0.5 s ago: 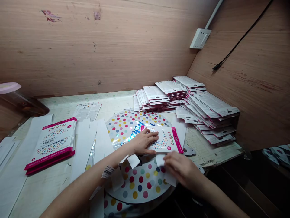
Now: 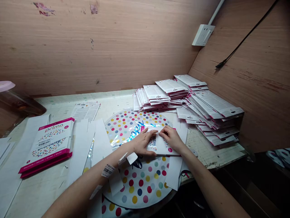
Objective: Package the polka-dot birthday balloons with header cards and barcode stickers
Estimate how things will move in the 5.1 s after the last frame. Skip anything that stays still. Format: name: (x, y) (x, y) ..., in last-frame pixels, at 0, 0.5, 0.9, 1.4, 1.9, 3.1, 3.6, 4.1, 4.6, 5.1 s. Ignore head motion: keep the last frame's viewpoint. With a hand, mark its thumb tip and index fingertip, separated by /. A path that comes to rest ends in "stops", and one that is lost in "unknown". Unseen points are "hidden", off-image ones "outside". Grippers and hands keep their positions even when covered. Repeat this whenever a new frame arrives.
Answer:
bundle of pink-and-white balloon packets: (162, 141) (162, 141) (164, 140) (162, 141) (162, 140) (156, 137) (46, 142) stops
bundle of pink-and-white balloon packets: hidden hidden hidden hidden hidden hidden (217, 101) (213, 97) (214, 102) (220, 99)
white paper band strip: (161, 144) (161, 144) (160, 144) (160, 144) (161, 145) (159, 136) (113, 136) (48, 137) stops
barcode sticker: (132, 158) (132, 158) (132, 158) (136, 200) (161, 135) (156, 133) (40, 139) stops
left hand: (156, 157)/(159, 132) (156, 157)/(160, 142) (156, 152)/(160, 142) (156, 153)/(160, 141) (156, 153)/(158, 143) (158, 126)/(152, 123) unknown
right hand: (160, 132)/(161, 136) (160, 133)/(162, 135) (146, 155)/(143, 150) (146, 193)/(143, 196) (161, 130)/(163, 131) (166, 150)/(164, 141) (217, 117)/(220, 107) (225, 107)/(218, 103) (226, 114)/(222, 109) (250, 108)/(239, 102)

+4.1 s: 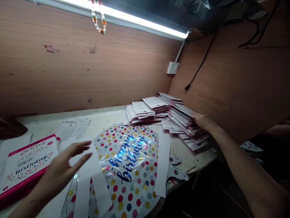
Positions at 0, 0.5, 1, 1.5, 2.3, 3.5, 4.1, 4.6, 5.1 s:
bundle of pink-and-white balloon packets: (186, 111) (187, 114) (187, 112) (134, 162) (120, 156) (132, 159) stops
white paper band strip: (163, 161) (163, 161) (163, 161) (163, 161) (160, 153) (131, 190) stops
left hand: (89, 155)/(89, 144) (125, 167)/(129, 158) (121, 168)/(126, 158) (117, 172)/(114, 157) (110, 162)/(107, 160) (131, 181)/(133, 159) (130, 176)/(133, 160) (129, 173)/(132, 153) (130, 172)/(133, 154)
right hand: (195, 118)/(191, 115) (197, 124)/(193, 120) (206, 118)/(200, 114) (152, 162)/(154, 149) (149, 177)/(154, 158) (137, 144)/(139, 139) (131, 136)/(131, 130) (133, 161)/(128, 161) (131, 208)/(125, 200)

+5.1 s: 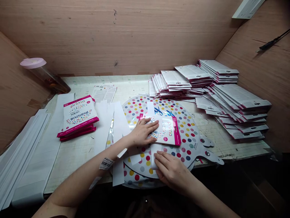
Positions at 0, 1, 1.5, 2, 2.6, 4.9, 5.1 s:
bundle of pink-and-white balloon packets: (159, 130) (158, 129) (159, 129) (161, 130) (159, 129) (80, 113) (80, 113)
white paper band strip: (156, 153) (157, 134) (158, 134) (158, 133) (158, 136) (81, 109) (81, 109)
barcode sticker: (122, 153) (122, 153) (122, 153) (125, 158) (159, 124) (79, 109) (79, 109)
left hand: (156, 140)/(160, 125) (152, 135)/(160, 124) (156, 132)/(159, 113) stops
right hand: (158, 167)/(153, 160) (160, 128)/(159, 130) (161, 122)/(161, 124) (131, 155)/(129, 159) (162, 122)/(162, 125) (237, 101)/(242, 96) (237, 101)/(242, 97)

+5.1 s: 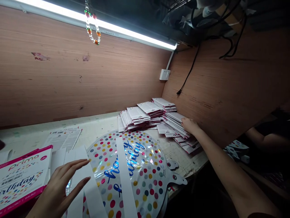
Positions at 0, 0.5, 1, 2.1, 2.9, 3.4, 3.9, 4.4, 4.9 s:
bundle of pink-and-white balloon packets: (178, 119) (179, 118) (176, 129) (156, 174) (161, 181) (112, 187) (132, 186) (122, 165) (123, 166)
white paper band strip: (125, 174) (125, 174) (125, 174) (125, 174) (125, 174) (125, 174) (125, 174) (125, 174) (125, 204)
single pink-and-white balloon packet: hidden hidden hidden (196, 153) (141, 146) stops
left hand: (87, 179)/(87, 163) (88, 182)/(88, 167) (120, 179)/(118, 155) (138, 179)/(140, 177) (137, 182)/(140, 176) (93, 191)/(92, 180) (107, 195)/(108, 194) (116, 190)/(116, 168) (118, 191)/(120, 176)
right hand: (180, 125)/(181, 121) (181, 125)/(182, 121) (203, 144)/(194, 134) (191, 131)/(187, 119) (177, 182)/(165, 161) (145, 154)/(135, 157) (145, 184)/(142, 181) (129, 156)/(133, 150) (117, 141)/(117, 138)

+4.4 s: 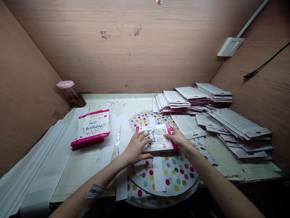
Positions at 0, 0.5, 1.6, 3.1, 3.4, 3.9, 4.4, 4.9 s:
white paper band strip: (158, 170) (158, 167) (157, 169) (156, 144) stops
barcode sticker: (95, 191) (95, 191) (95, 191) (95, 191) (95, 191) (95, 191) (95, 191) (109, 174)
left hand: (151, 154)/(152, 139) (151, 156)/(154, 146) (153, 155)/(156, 141) (156, 152)/(154, 129) (156, 147)/(153, 126) (156, 147)/(154, 127) unknown
right hand: (163, 134)/(166, 130) (152, 118)/(153, 116) (162, 188)/(158, 175) (156, 136)/(158, 136) (156, 135)/(159, 136) (156, 135)/(158, 136) (126, 160)/(123, 158) (115, 176)/(115, 172)

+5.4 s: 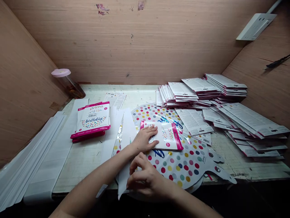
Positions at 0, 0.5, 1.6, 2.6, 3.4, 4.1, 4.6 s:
bundle of pink-and-white balloon packets: (161, 135) (161, 135) (160, 135) (157, 156) (157, 156) (157, 156) (156, 150)
white paper band strip: (160, 137) (160, 141) (160, 140) (156, 153) (156, 153) (156, 153) (163, 147)
barcode sticker: (128, 183) (159, 132) (157, 133) (160, 148) (160, 148) (160, 148) (161, 145)
small piece of translucent tape: (101, 191) (101, 191) (101, 191) (101, 191) (172, 190) (175, 173) (170, 144)
left hand: (158, 143)/(160, 133) (158, 143)/(159, 136) (159, 142)/(157, 135) (170, 116)/(174, 117) (160, 131)/(164, 132) (174, 175)/(172, 182) (167, 162)/(168, 150)
right hand: (126, 191)/(127, 193) (161, 127)/(163, 130) (157, 127)/(163, 124) (131, 193)/(119, 186) (166, 193)/(165, 198) (178, 173)/(178, 166) (172, 140)/(172, 143)

